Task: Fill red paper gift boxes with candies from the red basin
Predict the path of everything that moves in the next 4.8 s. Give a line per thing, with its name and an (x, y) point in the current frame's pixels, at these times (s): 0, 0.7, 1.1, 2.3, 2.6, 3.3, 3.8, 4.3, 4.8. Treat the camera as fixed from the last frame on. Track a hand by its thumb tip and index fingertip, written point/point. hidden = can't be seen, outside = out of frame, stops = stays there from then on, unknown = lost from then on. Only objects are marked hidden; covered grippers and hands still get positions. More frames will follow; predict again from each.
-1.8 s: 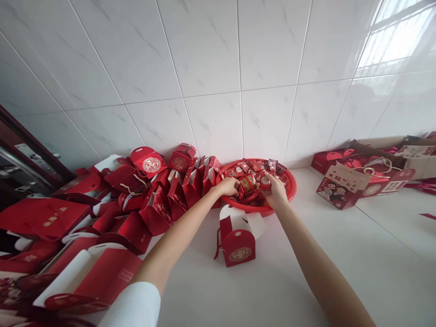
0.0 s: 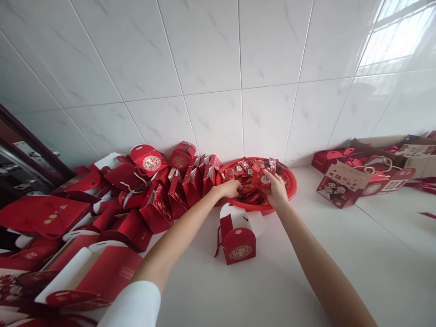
left hand: (237, 195)/(240, 197) (235, 191)/(240, 189) (230, 182)/(240, 176) (226, 191)/(235, 189) (228, 194)/(233, 191) (238, 177)/(238, 179) (236, 174)/(238, 172) (236, 182)/(239, 172) (235, 177)/(236, 171)

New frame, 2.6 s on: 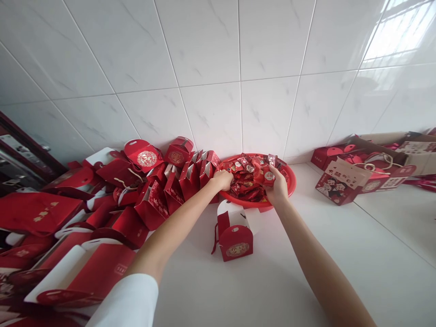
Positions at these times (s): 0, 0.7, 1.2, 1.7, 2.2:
left hand: (226, 191)/(230, 188) (236, 173)/(236, 176) (234, 171)/(236, 169) (234, 179)/(237, 168) (233, 174)/(234, 168)
right hand: (267, 165)/(267, 167) (269, 165)/(268, 166) (265, 165)/(265, 166) (263, 165)/(263, 165) (261, 165)/(256, 165)

